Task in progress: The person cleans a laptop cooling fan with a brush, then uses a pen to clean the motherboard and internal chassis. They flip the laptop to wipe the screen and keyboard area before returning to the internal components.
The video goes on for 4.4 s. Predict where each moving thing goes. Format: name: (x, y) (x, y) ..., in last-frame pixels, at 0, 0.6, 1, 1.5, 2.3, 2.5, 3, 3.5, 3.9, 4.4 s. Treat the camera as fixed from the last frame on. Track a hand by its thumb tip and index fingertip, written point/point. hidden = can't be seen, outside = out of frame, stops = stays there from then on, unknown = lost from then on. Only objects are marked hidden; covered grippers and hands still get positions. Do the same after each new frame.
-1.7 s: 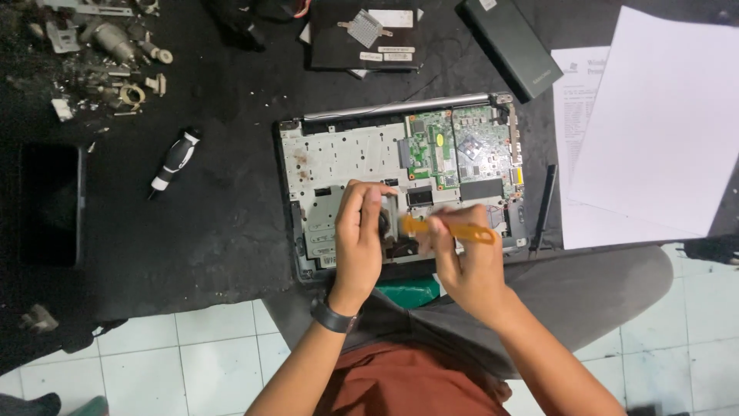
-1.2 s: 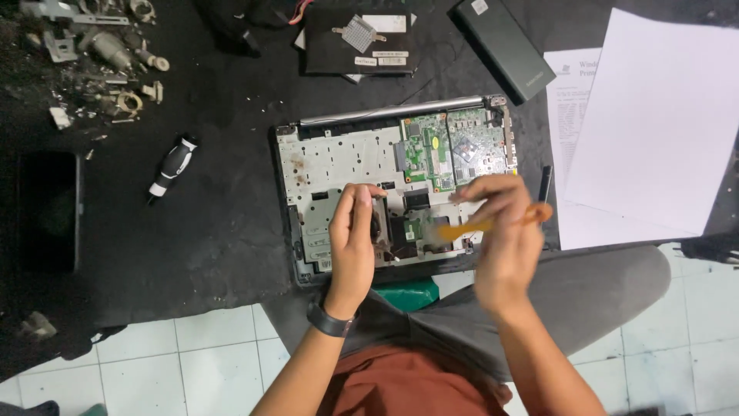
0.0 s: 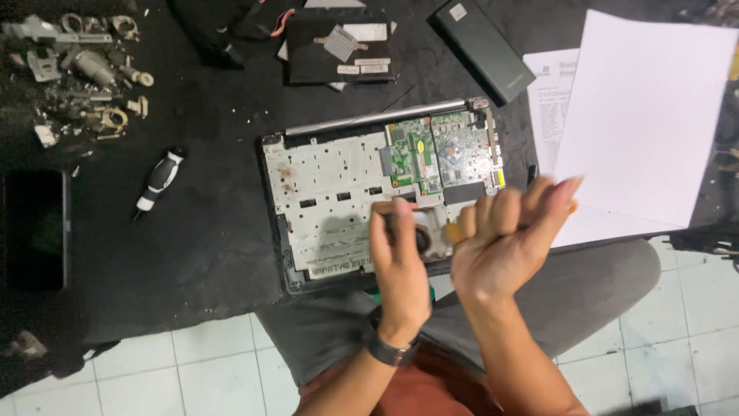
small laptop cooling fan: (424, 235) (433, 239) (410, 238) (376, 253) (369, 261) (377, 285) (370, 255) (376, 240) (386, 246) (389, 244)
orange-handled brush: (457, 232) (460, 218) (461, 206) (445, 255) (467, 252) (479, 253) (449, 263) (475, 271) (449, 273) (443, 273)
left hand: (400, 210)/(415, 217) (415, 207)/(419, 222) (387, 202)/(403, 221) (335, 207)/(410, 204) (349, 233)/(405, 176) (396, 324)/(417, 193) (362, 217)/(389, 192) (346, 208)/(371, 221) (330, 227)/(406, 215) (331, 223)/(418, 216)
right hand: (568, 189)/(526, 229) (584, 172)/(531, 203) (580, 150)/(529, 187) (450, 271)/(448, 257) (497, 245)/(487, 251) (523, 248)/(497, 248) (460, 263)/(454, 270) (518, 286)/(500, 273) (472, 277)/(468, 274) (463, 276)/(453, 273)

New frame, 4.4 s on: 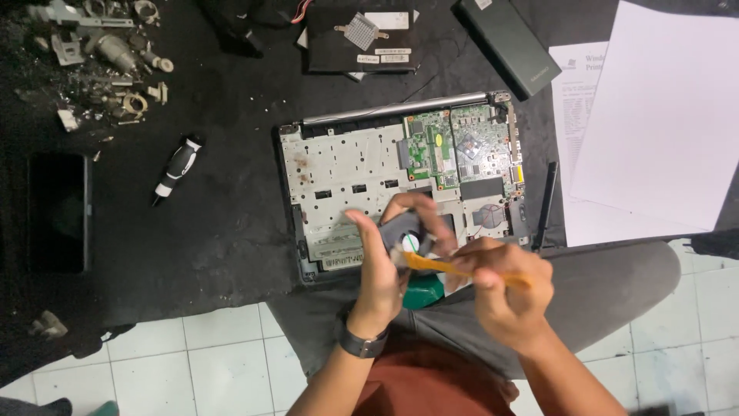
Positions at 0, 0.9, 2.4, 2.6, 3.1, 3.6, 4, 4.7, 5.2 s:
small laptop cooling fan: (406, 238) (404, 222) (416, 212) (414, 211) (416, 217) (432, 222) (420, 218) (426, 219) (418, 215)
orange-handled brush: (460, 269) (489, 273) (457, 267) (455, 270) (471, 262) (466, 265) (500, 239) (466, 265) (472, 264)
left hand: (349, 216)/(436, 211) (383, 207)/(389, 212) (384, 216)/(402, 198) (382, 214)/(402, 198) (396, 217)/(413, 202) (405, 219)/(431, 200) (396, 212)/(420, 194) (393, 212)/(422, 199) (396, 213)/(405, 204)
right hand: (481, 273)/(469, 270) (523, 262)/(496, 270) (477, 276)/(466, 275) (473, 278)/(466, 274) (494, 264)/(482, 269) (486, 266)/(479, 271) (519, 240)/(512, 245) (474, 266)/(474, 273) (489, 271)/(484, 272)

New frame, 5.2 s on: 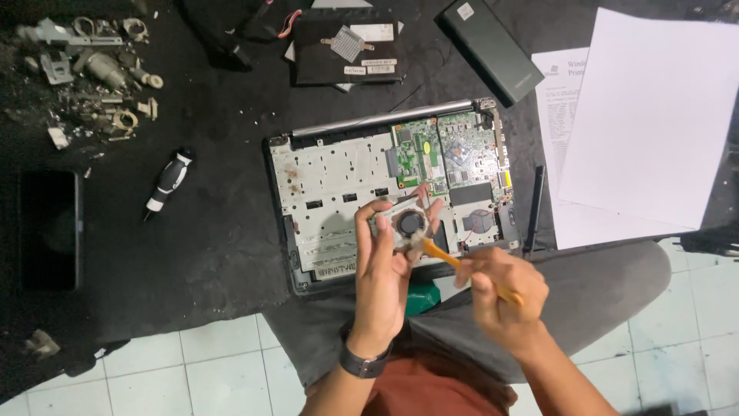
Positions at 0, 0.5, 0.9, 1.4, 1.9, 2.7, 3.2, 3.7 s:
small laptop cooling fan: (408, 222) (398, 221) (360, 220) (373, 249) (320, 208) (341, 34) stops
orange-handled brush: (462, 269) (447, 278) (528, 236) (565, 188) (537, 187) (538, 186) (540, 186) (528, 166)
left hand: (386, 220)/(394, 212) (377, 225)/(384, 223) (341, 218)/(336, 194) (365, 249)/(377, 242) (323, 209)/(312, 191) (333, 21)/outside unknown
right hand: (479, 276)/(474, 276) (471, 276)/(456, 281) (567, 230)/(542, 235) (574, 206)/(587, 196) (553, 203)/(554, 196) (536, 197)/(556, 181) (545, 199)/(549, 205) (526, 181)/(537, 192)

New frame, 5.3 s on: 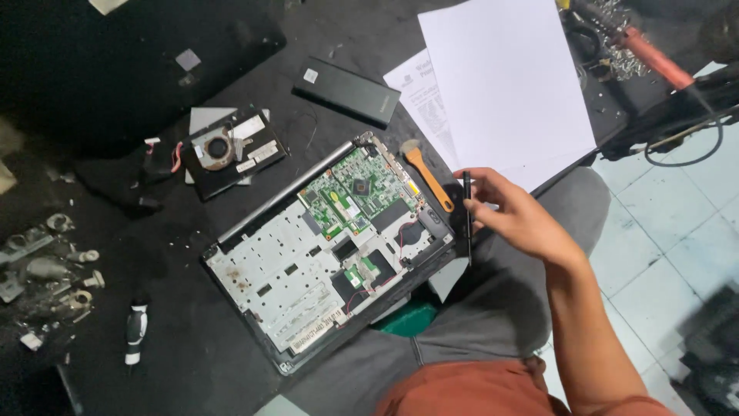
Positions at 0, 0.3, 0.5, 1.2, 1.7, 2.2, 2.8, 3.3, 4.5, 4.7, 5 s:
thin black pen-style screwdriver: (469, 214) (462, 190) (463, 170) (460, 178) (458, 180) (451, 203) (454, 190) (457, 186) stops
right hand: (468, 203)/(457, 175) (468, 178)/(469, 142) (470, 155)/(480, 123) (451, 188)/(476, 153) (448, 191)/(473, 159) (454, 205)/(459, 199) (443, 201)/(468, 181) (438, 199)/(472, 175) (443, 199)/(477, 181) stops

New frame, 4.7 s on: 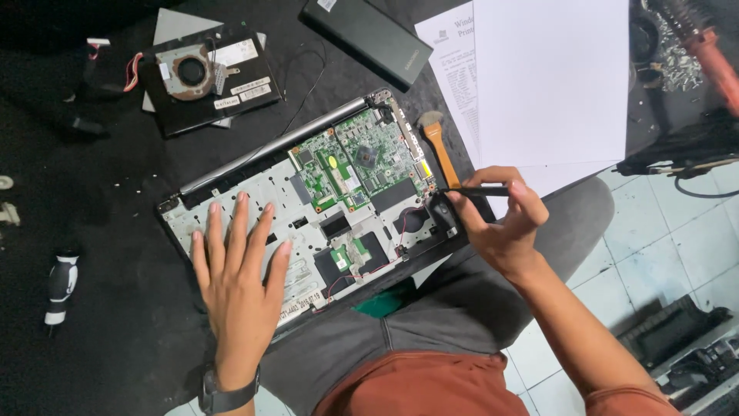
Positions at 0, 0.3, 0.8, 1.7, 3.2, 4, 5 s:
thin black pen-style screwdriver: (477, 191) (480, 190) (482, 190) (502, 190) (517, 226) (531, 249) (305, 318)
left hand: (290, 248)/(272, 204) (291, 249)/(272, 205) (290, 248)/(272, 205) (288, 249)/(268, 205) (110, 206)/(116, 206) (132, 217)/(127, 209) (300, 321)/(269, 274)
right hand: (456, 193)/(507, 190) (459, 194)/(511, 187) (455, 194)/(514, 188) (471, 191)/(546, 187) (487, 235)/(575, 218) (499, 252)/(584, 238) (304, 320)/(306, 320)

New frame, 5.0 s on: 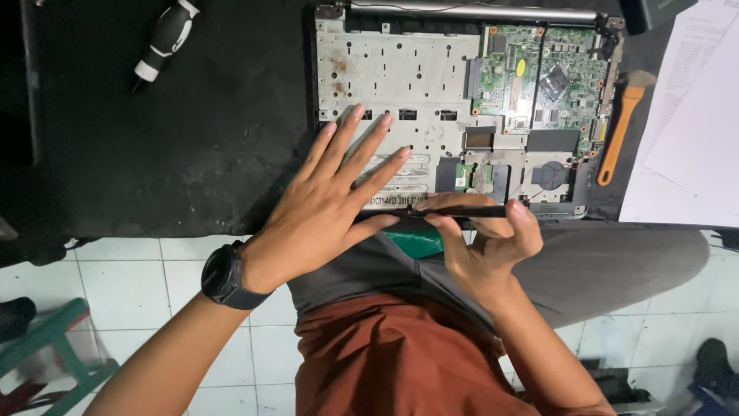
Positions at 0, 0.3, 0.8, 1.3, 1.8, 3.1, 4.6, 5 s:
thin black pen-style screwdriver: (464, 211) (435, 232) (443, 230) (440, 233) (444, 236) (446, 238) (571, 266) (558, 287)
left hand: (398, 217)/(413, 150) (399, 223)/(411, 152) (398, 225)/(411, 152) (398, 220)/(410, 152) (399, 218)/(411, 152) (395, 217)/(411, 152) (409, 213)/(401, 217) (351, 210)/(401, 204)
right hand: (436, 215)/(500, 212) (413, 234)/(439, 234) (415, 232)/(473, 243) (426, 237)/(467, 253) (423, 237)/(480, 249) (428, 237)/(490, 257) (530, 263)/(633, 263) (529, 283)/(607, 285)

